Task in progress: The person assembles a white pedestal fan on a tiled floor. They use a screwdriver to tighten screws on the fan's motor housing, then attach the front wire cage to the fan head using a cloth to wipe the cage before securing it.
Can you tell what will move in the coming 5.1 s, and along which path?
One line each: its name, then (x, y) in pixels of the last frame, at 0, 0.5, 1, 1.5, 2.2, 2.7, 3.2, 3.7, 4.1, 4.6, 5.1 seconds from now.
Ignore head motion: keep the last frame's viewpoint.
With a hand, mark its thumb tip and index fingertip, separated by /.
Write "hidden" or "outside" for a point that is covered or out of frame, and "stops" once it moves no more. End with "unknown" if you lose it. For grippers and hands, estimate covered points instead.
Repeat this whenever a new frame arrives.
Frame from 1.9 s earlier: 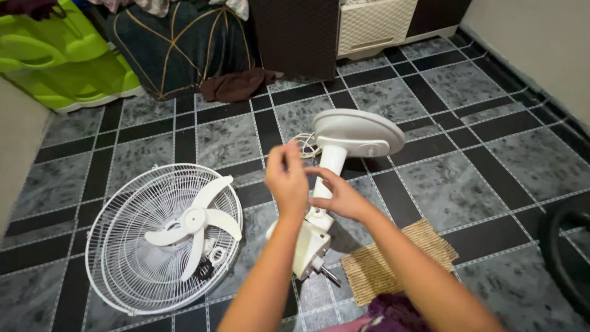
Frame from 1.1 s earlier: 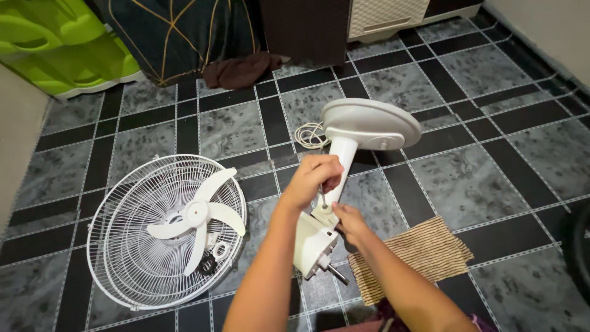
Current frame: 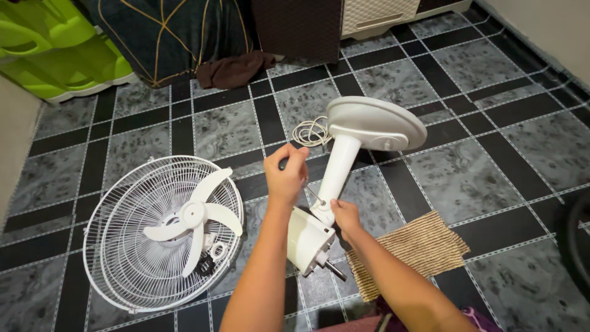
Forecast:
white fan body with motor and base: (336, 175) (336, 176) (332, 180) (333, 189) (330, 178) (333, 177) (339, 179) (337, 168) (297, 172) (289, 192) (310, 156)
black-handled screwdriver: (306, 187) (300, 215) (232, 268) (253, 252) (259, 214) (247, 266) stops
left hand: (304, 149)/(300, 168) (302, 161)/(296, 173) (235, 190)/(225, 183) (260, 200)/(247, 185) (267, 205)/(262, 193) (250, 239)/(253, 241) (293, 244)/(288, 240) (292, 227)/(248, 210) (298, 221)/(211, 189) (306, 223)/(220, 185) (209, 202)/(205, 192)
right hand: (332, 202)/(327, 205) (331, 205)/(326, 206) (315, 227)/(324, 213) (300, 263)/(310, 226) (296, 263)/(308, 219) (299, 247)/(319, 213) (334, 197)/(326, 208) (327, 181)/(309, 186) (293, 158)/(268, 160) (309, 180)/(281, 158) (333, 164)/(307, 152)

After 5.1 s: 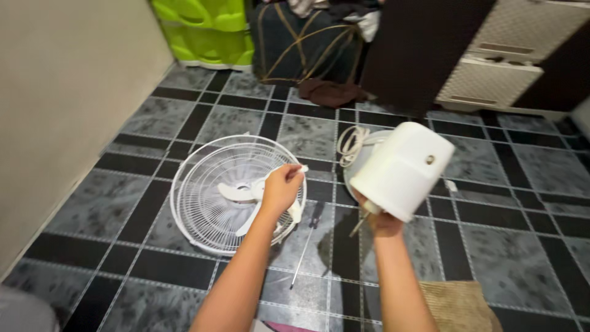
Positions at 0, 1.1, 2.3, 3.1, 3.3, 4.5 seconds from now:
white fan body with motor and base: (395, 172) (390, 171) (390, 183) (395, 192) (399, 190) (391, 186)
small white oscillation knob: hidden hidden (386, 165) (521, 178) (506, 178) (451, 177)
left hand: (301, 175)/(299, 167) (271, 212)/(273, 211) (353, 164)/(363, 154) (411, 187)/(421, 170) (414, 196)/(429, 182) (414, 172)/(386, 132)
right hand: (412, 185)/(393, 168) (396, 180)/(382, 164) (387, 193)/(377, 172) (391, 190)/(378, 171) (387, 191)/(376, 173) (397, 187)/(376, 167)

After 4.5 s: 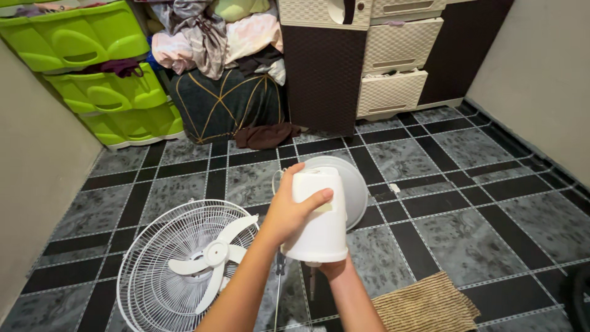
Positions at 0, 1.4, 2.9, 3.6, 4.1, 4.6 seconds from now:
white fan body with motor and base: (323, 210) (329, 186) (322, 228) (323, 220) stops
small white oscillation knob: (323, 201) (330, 140) stops
left hand: (329, 195)/(301, 165) (324, 178)/(298, 155) (308, 168)/(304, 160) (296, 174)/(314, 179) (303, 162)/(324, 171) (295, 174)/(311, 178)
right hand: (332, 209)/(310, 196) (344, 187)/(328, 184) (346, 158)/(326, 171) (349, 155)/(329, 156) (358, 157)/(339, 158) (369, 166)/(338, 169)

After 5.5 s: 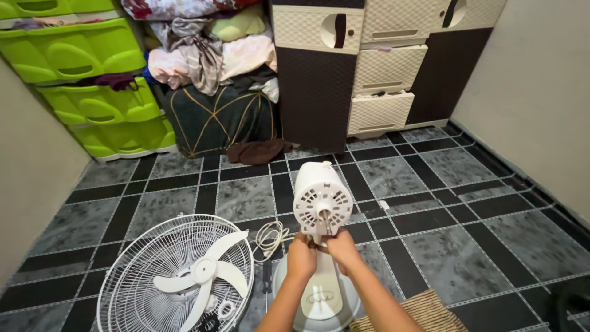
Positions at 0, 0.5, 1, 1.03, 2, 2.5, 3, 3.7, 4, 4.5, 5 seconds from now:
white fan body with motor and base: (321, 242) (312, 243) (299, 265) (298, 267) (306, 250) stops
white wire rear grille with open hub: hidden hidden hidden hidden hidden hidden (174, 292) (189, 274) (133, 262) (17, 223) (151, 201)
white wire front grille: (175, 284) (175, 284) (175, 284) (175, 284) (177, 293) (179, 288) (201, 262) (213, 213) (217, 212) (225, 237) (194, 314)
white three-blade propeller: (204, 270) (204, 270) (204, 270) (204, 270) (204, 270) (204, 270) (216, 249) (229, 207) (234, 206) (240, 229) (212, 293)
left hand: (310, 243)/(309, 225) (306, 260)/(281, 225) (237, 275)/(220, 230) (234, 275)/(216, 232) (173, 331)/(168, 321) outside/(183, 317) (118, 322)/(114, 309) outside/(166, 331) (121, 316)/(94, 319) (57, 302)/(1, 312) (167, 272)/(152, 266)
right hand: (323, 237)/(318, 228) (338, 232)/(344, 214) (292, 217)/(298, 195) (282, 224)/(286, 203) (245, 307)/(251, 292) (229, 311)/(233, 309) (249, 280)/(249, 267) (255, 248)/(256, 238) (260, 249)/(261, 238) (270, 271)/(272, 259) outside/(246, 316)

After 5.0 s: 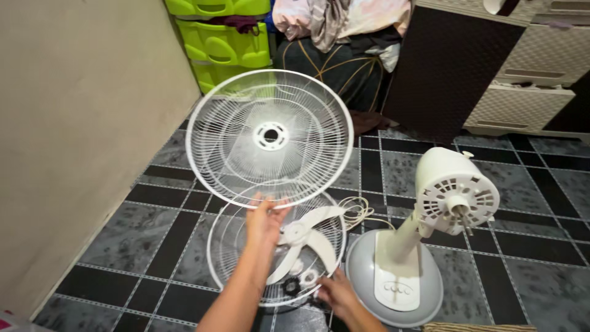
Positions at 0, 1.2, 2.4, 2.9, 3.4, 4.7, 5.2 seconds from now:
white wire rear grille with open hub: (270, 136) (502, 59) outside outside outside (431, 74) (396, 95)
white wire front grille: (277, 244) (320, 303) stops
white three-blade propeller: (296, 233) (321, 249) stops
tan striped cloth: (479, 327) (479, 327) outside outside (476, 200) (493, 61) outside
left hand: (272, 202)/(258, 193) (407, 209)/(394, 162) outside/(467, 321) (488, 318)/(490, 325) (485, 164)/(492, 147) (531, 106)/(556, 91) outside
right hand: (320, 281)/(322, 265) outside/(534, 186) outside outside (582, 262)/outside (498, 230)/(493, 172) (495, 245)/(477, 177)

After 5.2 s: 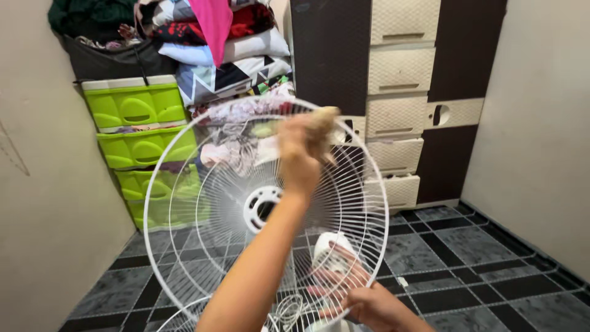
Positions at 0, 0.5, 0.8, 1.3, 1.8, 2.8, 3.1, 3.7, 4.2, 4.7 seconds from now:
white wire rear grille with open hub: (266, 211) (279, 199) (285, 198) (295, 188) (287, 192) (281, 194) (296, 182) (295, 185) (291, 204) (222, 212)
tan striped cloth: (313, 134) (346, 184) (241, 129) (313, 250) (238, 193) (337, 240) (275, 254) (301, 136) (275, 153) (235, 168)
left hand: (314, 138)/(317, 124) (342, 187)/(348, 181) (240, 132)/(239, 123) (332, 270)/(331, 247) (266, 199)/(257, 191) (361, 271)/(354, 247) (293, 279)/(292, 257) (305, 131)/(302, 127) (284, 151)/(278, 130) (276, 140)/(255, 132)
right hand: (350, 301)/(335, 255) (357, 292)/(345, 259) (359, 289)/(359, 240) (348, 277)/(343, 243) (354, 281)/(354, 238) (356, 283)/(353, 248) (367, 272)/(369, 225) (367, 282)/(366, 230) (374, 269)/(377, 226) (297, 205)/(294, 183)

